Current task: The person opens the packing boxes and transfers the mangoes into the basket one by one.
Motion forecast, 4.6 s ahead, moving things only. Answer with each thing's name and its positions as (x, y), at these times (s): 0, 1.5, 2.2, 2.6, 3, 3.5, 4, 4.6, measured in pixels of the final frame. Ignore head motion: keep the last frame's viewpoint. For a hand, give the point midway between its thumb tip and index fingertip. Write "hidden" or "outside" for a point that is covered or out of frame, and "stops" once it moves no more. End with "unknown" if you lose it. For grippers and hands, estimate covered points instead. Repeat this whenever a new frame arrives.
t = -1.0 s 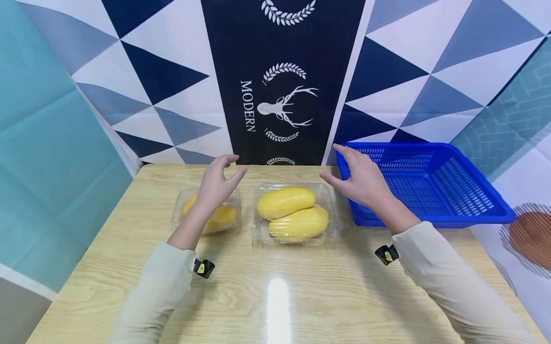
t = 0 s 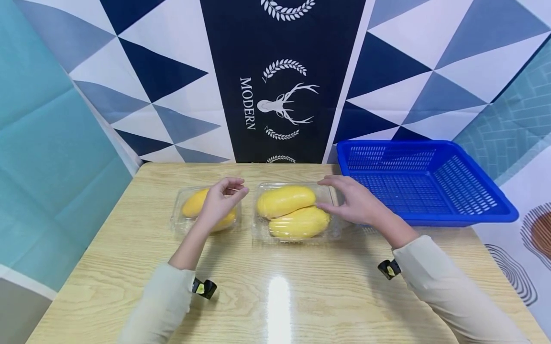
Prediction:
left hand: (255, 185) (263, 211) (262, 212) (262, 212) (261, 209) (256, 201) (257, 196) (262, 178)
right hand: (326, 194) (316, 222) (317, 219) (317, 218) (318, 213) (333, 208) (339, 191) (342, 176)

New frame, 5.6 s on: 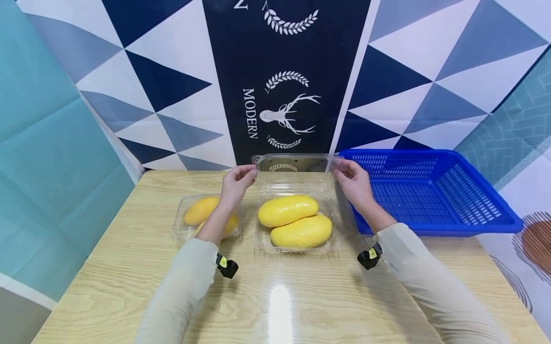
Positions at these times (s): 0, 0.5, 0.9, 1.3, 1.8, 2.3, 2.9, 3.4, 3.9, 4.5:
left hand: (265, 169) (265, 167) (264, 168) (263, 167) (264, 169) (264, 173) (264, 176) (265, 178) (266, 182) (269, 184)
right hand: (344, 166) (343, 162) (342, 161) (339, 161) (338, 161) (336, 165) (333, 169) (332, 173) (332, 179) (331, 182)

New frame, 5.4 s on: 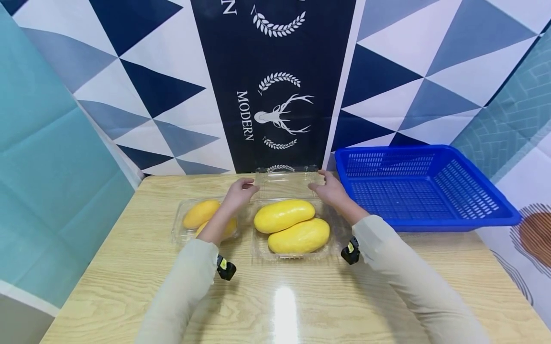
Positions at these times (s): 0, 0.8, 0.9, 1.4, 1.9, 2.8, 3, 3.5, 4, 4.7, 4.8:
left hand: (265, 183) (262, 200) (262, 203) (264, 216) (264, 221) (266, 224) (264, 225) stops
right hand: (325, 177) (309, 184) (307, 186) (298, 193) (288, 203) (281, 214) (280, 216) (279, 219) (279, 219) (280, 210) (281, 208)

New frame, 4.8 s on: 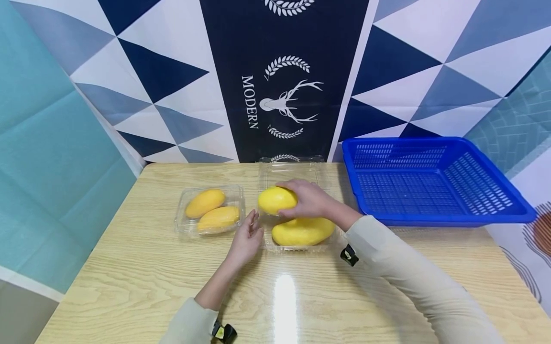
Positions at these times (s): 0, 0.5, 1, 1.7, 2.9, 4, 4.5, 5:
large yellow mango: (286, 201) (292, 192) (298, 186) (309, 178) (351, 162) (373, 165) (377, 170) (376, 174)
right hand: (286, 199) (292, 188) (299, 183) (312, 174) (359, 152) (383, 150) (388, 156) (388, 160)

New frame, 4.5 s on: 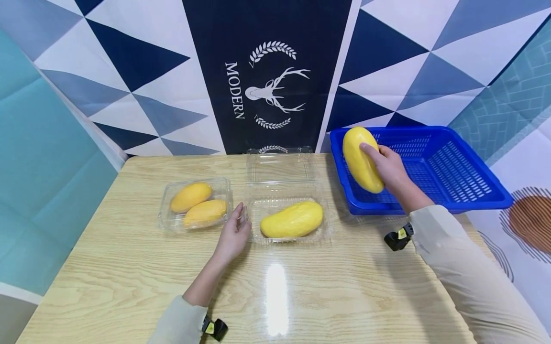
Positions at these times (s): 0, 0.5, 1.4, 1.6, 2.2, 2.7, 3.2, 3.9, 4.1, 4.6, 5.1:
large yellow mango: (364, 160) (364, 163) (362, 168) (362, 169) (361, 173) (361, 176) (360, 177) (362, 179) stops
right hand: (375, 146) (375, 150) (374, 156) (375, 157) (374, 161) (374, 166) (376, 169) (376, 172) (377, 171) stops

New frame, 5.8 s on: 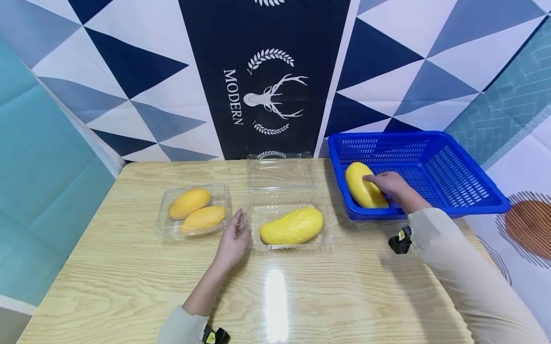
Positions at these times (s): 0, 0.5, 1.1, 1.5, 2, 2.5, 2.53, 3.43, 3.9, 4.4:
right hand: (381, 179) (380, 176) (369, 165) (362, 162) (358, 164) (351, 165) (351, 165) (340, 172) (333, 173) (324, 180)

